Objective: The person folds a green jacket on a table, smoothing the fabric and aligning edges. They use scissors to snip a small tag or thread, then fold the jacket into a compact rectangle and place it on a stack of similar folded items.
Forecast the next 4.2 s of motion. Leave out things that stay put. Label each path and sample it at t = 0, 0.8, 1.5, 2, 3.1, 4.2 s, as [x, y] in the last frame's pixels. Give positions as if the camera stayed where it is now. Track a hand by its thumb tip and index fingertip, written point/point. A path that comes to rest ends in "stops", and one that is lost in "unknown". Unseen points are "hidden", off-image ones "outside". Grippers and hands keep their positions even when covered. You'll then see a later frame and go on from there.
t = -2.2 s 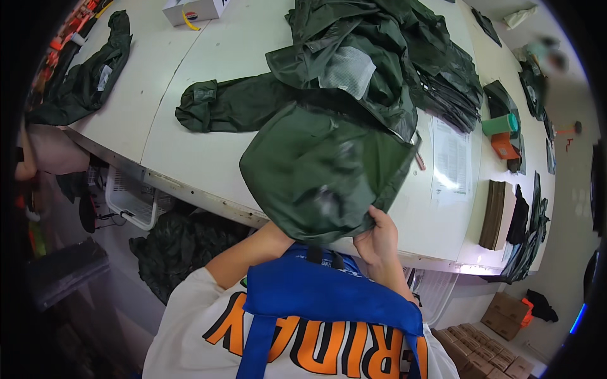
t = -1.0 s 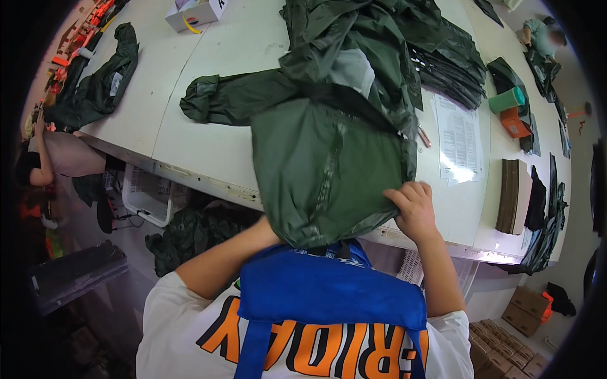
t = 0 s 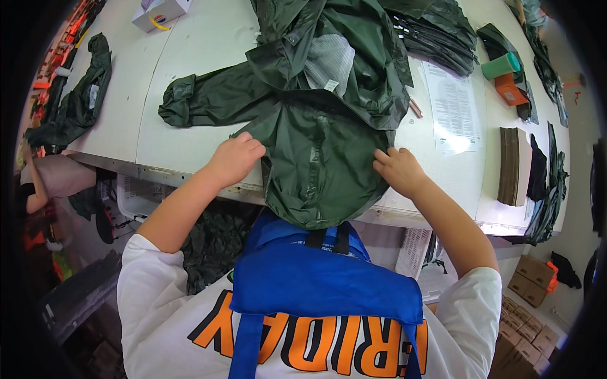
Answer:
left hand: [250, 158]/[258, 155] [262, 165]/[266, 161] [240, 144]/[233, 146] [258, 167]/[255, 150] [303, 170]/[308, 163] [315, 197]/[323, 181]
right hand: [389, 171]/[386, 170] [331, 223]/[333, 208] [328, 238]/[330, 231] [293, 208]/[303, 175] [318, 177]/[314, 152] [348, 178]/[356, 179]

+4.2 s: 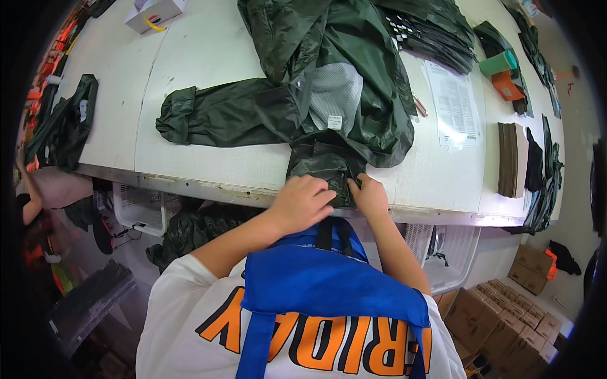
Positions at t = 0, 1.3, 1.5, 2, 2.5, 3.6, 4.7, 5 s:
dark green hooded jacket: [327, 83] [325, 75] [326, 75] [328, 69] [326, 68] [326, 78] [326, 84] [328, 83]
left hand: [322, 203]/[328, 187] [333, 159]/[328, 153] [331, 160]/[331, 151] [327, 149]/[330, 141] [317, 140]/[332, 125] [313, 150]/[316, 146] [368, 178]/[365, 173] [365, 178]/[363, 177]
right hand: [351, 181]/[359, 181] [350, 164]/[353, 149] [351, 163]/[353, 148] [366, 160]/[369, 147] [373, 143]/[377, 136] [362, 161]/[366, 162] [385, 171]/[382, 170] [380, 182]/[384, 175]

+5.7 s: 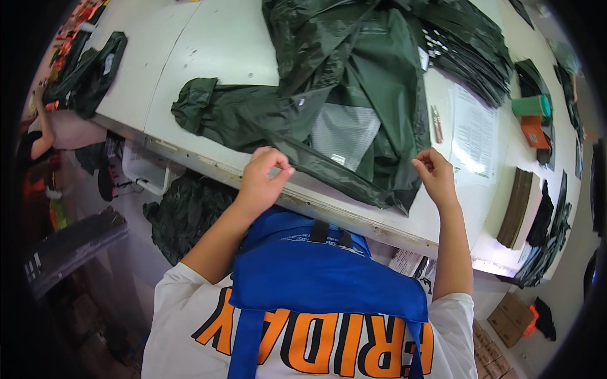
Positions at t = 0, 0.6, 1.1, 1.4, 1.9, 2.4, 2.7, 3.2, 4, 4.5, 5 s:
dark green hooded jacket: [341, 99] [341, 99] [334, 90] [333, 91] [323, 86] [324, 82] [323, 80] [322, 85] [319, 83] [318, 83] [322, 96]
small red-handled thread snips: [436, 124] [437, 118] [454, 125] [429, 120] [334, 110] [323, 110] [342, 91] [351, 75] [318, 109] [320, 114] [394, 117]
left hand: [289, 171]/[283, 170] [271, 130]/[255, 107] [281, 108]/[282, 92] [288, 107]/[289, 93] [289, 114]/[292, 105] [294, 117]/[297, 109] [296, 119]/[298, 108] [292, 120]/[283, 111] [291, 122]/[285, 118] [292, 134]/[281, 127] [322, 177]/[324, 172]
right hand: [407, 170]/[413, 167] [434, 124]/[444, 117] [450, 128]/[448, 124] [345, 128]/[344, 103] [339, 123]/[338, 101] [331, 121]/[328, 104] [333, 104]/[343, 93] [348, 78]/[346, 77] [315, 117]/[324, 108] [307, 126]/[306, 113] [368, 131]/[366, 125]

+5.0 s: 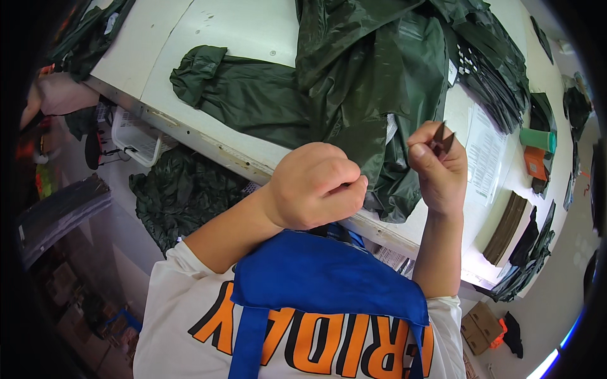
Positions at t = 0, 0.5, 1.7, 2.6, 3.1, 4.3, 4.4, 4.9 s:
dark green hooded jacket: [360, 95] [366, 104] [373, 96] [372, 81] [371, 81] [363, 97] stops
small red-handled thread snips: [441, 142] [468, 154] [525, 156] [368, 115] [379, 104] [387, 171] [385, 171] [385, 161]
left hand: [353, 188]/[362, 186] [344, 193]/[345, 196] [358, 120]/[382, 100] [338, 101]/[337, 83] [336, 105]/[335, 83] [343, 165]/[349, 136] [344, 165]/[350, 136] [350, 165]/[354, 134]
right hand: [411, 149]/[410, 142] [454, 151]/[450, 148] [510, 153]/[507, 145] [361, 118]/[369, 113] [382, 102]/[378, 100] [377, 179]/[394, 161] [375, 178]/[392, 162] [373, 167]/[390, 158]

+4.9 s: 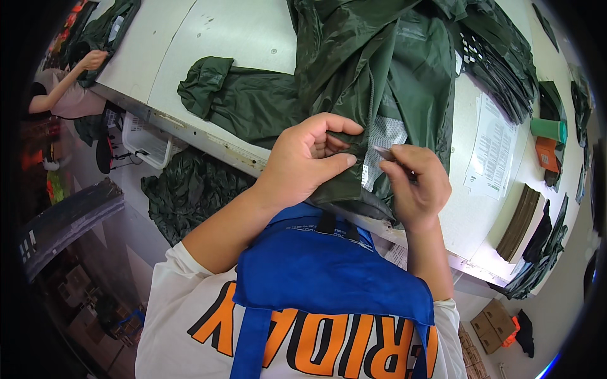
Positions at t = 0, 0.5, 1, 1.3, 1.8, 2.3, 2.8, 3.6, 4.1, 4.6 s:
dark green hooded jacket: [368, 90] [368, 89] [370, 88] [369, 91] [373, 93] [361, 78] [313, 68] [343, 88] [350, 108] [348, 125]
small red-handled thread snips: [389, 155] [375, 152] [399, 158] [400, 166] [396, 166] [415, 171] [316, 117] [358, 156] [366, 205] [390, 205]
left hand: [353, 161]/[356, 128] [352, 160]/[353, 126] [356, 172]/[361, 110] [360, 174]/[372, 118] [360, 173]/[372, 120] [204, 79]/[178, 77] [188, 115]/[221, 86] [293, 168]/[309, 132] [306, 182]/[313, 168] [306, 205]/[309, 185]
right hand: [377, 162]/[393, 152] [374, 162]/[388, 148] [368, 166]/[379, 145] [386, 176]/[399, 155] [389, 173]/[411, 160] [398, 164]/[411, 150] [286, 135]/[301, 111] [331, 172]/[336, 142] [355, 211]/[371, 193] [349, 224]/[377, 178]

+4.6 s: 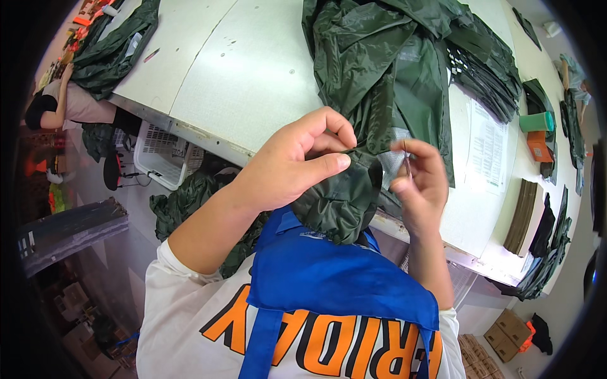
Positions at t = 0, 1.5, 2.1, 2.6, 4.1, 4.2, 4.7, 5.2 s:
dark green hooded jacket: [375, 99] [373, 100] [351, 111] [351, 110] [364, 106] [364, 106] [368, 108] [369, 107]
small red-handled thread snips: [408, 167] [420, 176] [416, 181] [418, 183] [449, 177] [439, 180] [416, 173] [414, 171]
left hand: [347, 162]/[348, 147] [169, 103]/[167, 91] [312, 121]/[331, 88] [350, 120]/[339, 127] [383, 171]/[388, 145] [390, 171]/[390, 148] [395, 184]/[393, 161] [396, 187]/[399, 165]
right hand: [378, 186]/[394, 149] [417, 177]/[415, 170] [403, 182]/[407, 183] [405, 183]/[407, 183] [428, 172]/[430, 156] [430, 179]/[433, 158] [409, 182]/[420, 167] [410, 178]/[420, 167]

